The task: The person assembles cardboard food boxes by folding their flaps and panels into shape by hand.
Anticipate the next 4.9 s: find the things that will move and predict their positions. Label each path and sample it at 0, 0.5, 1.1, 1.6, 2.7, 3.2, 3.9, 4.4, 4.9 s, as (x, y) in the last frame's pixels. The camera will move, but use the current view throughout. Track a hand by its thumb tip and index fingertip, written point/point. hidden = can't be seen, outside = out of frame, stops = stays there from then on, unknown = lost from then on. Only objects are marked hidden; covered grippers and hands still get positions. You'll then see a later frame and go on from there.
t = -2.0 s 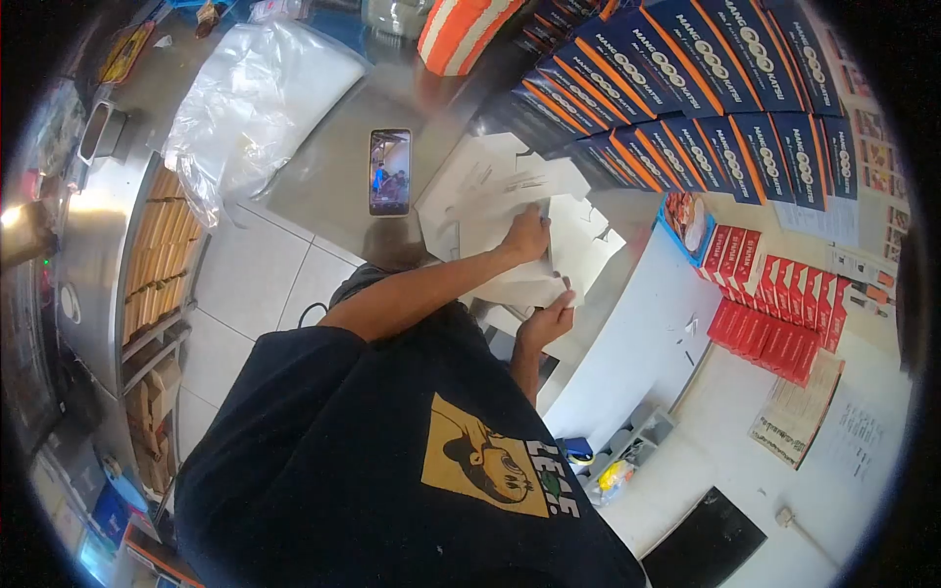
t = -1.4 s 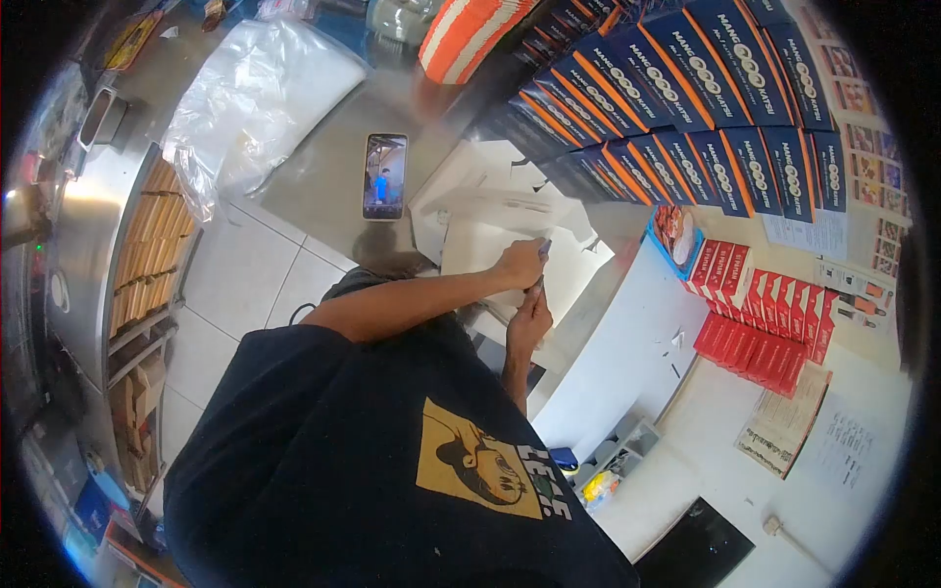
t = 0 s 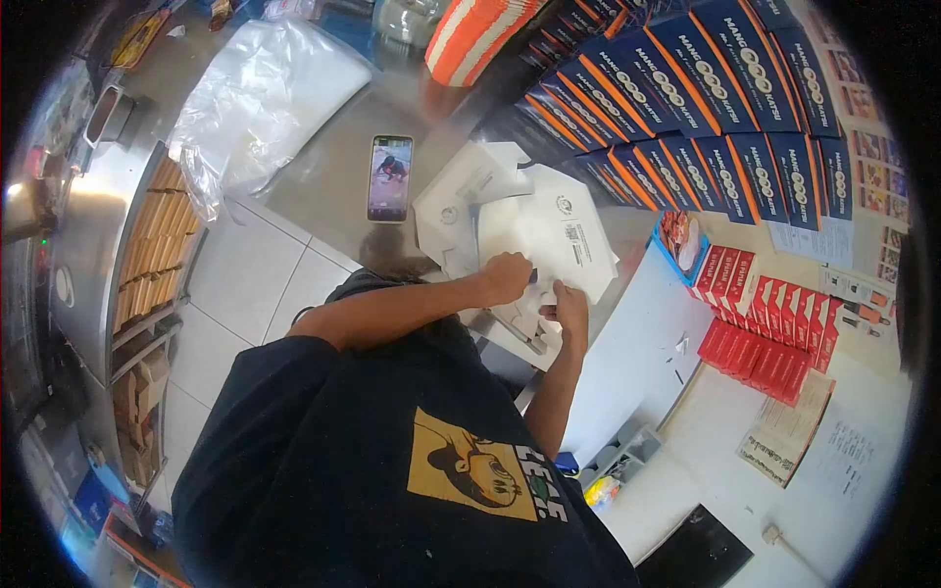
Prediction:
orange and navy cardboard food box: (541, 247) (519, 251) (509, 266) (510, 297) (524, 262) (533, 257) (551, 265) (502, 298) (503, 302)
left hand: (519, 285)/(518, 277) (529, 288)/(523, 284) (577, 208)/(561, 193) (548, 253)/(528, 237) (496, 252)/(498, 213) (514, 228)/(492, 196) (518, 261)/(501, 181) (530, 317)/(549, 259) (536, 320)/(553, 252)
right hand: (557, 279)/(546, 292) (535, 276)/(516, 294) (551, 243)/(550, 236) (550, 263)/(579, 274) (543, 290)/(553, 280) (554, 285)/(570, 271) (593, 295)/(603, 279) (544, 296)/(553, 266) (543, 278)/(548, 262)

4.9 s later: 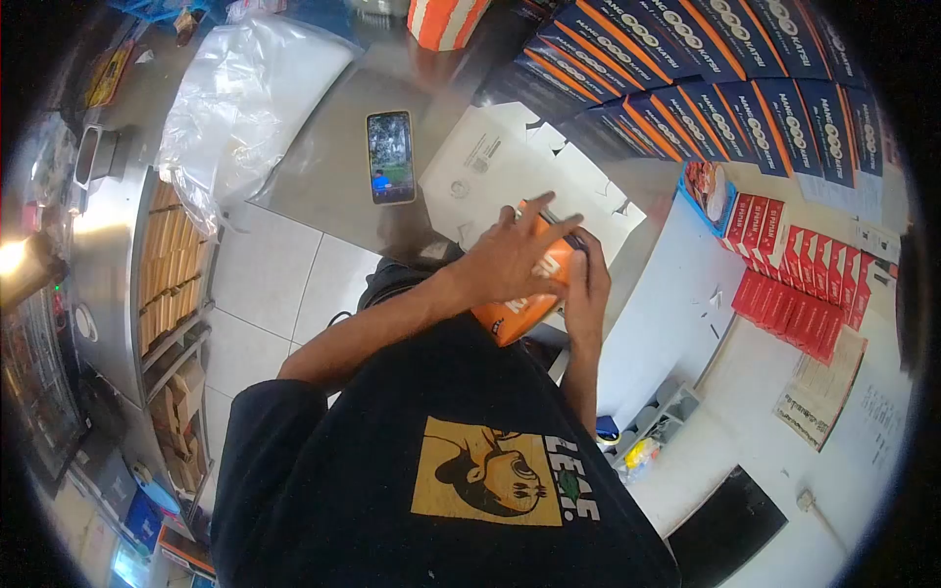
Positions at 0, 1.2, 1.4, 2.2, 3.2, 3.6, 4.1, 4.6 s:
orange and navy cardboard food box: (526, 279) (511, 300) (505, 292) (502, 302) (505, 292) (516, 353) hidden hidden
left hand: (564, 296)/(576, 220) (564, 276)/(564, 232) (535, 251)/(531, 233) (516, 271)/(502, 245) (502, 243)/(499, 231) (588, 280)/(587, 293) (530, 295)/(549, 262) (523, 293)/(541, 263)
right hand: (567, 251)/(571, 231) (511, 300)/(553, 238) (533, 313)/(550, 274) (571, 301)/(548, 291) (595, 305)/(576, 278) (583, 400)/(566, 320) unknown

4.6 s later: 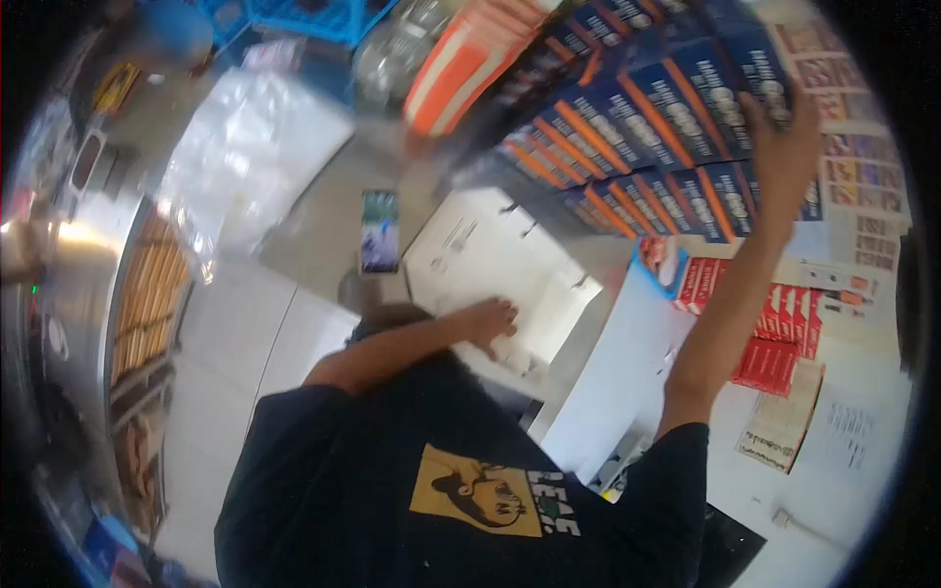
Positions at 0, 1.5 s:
right hand: (745, 89)/(789, 73) (520, 378)/(530, 362)

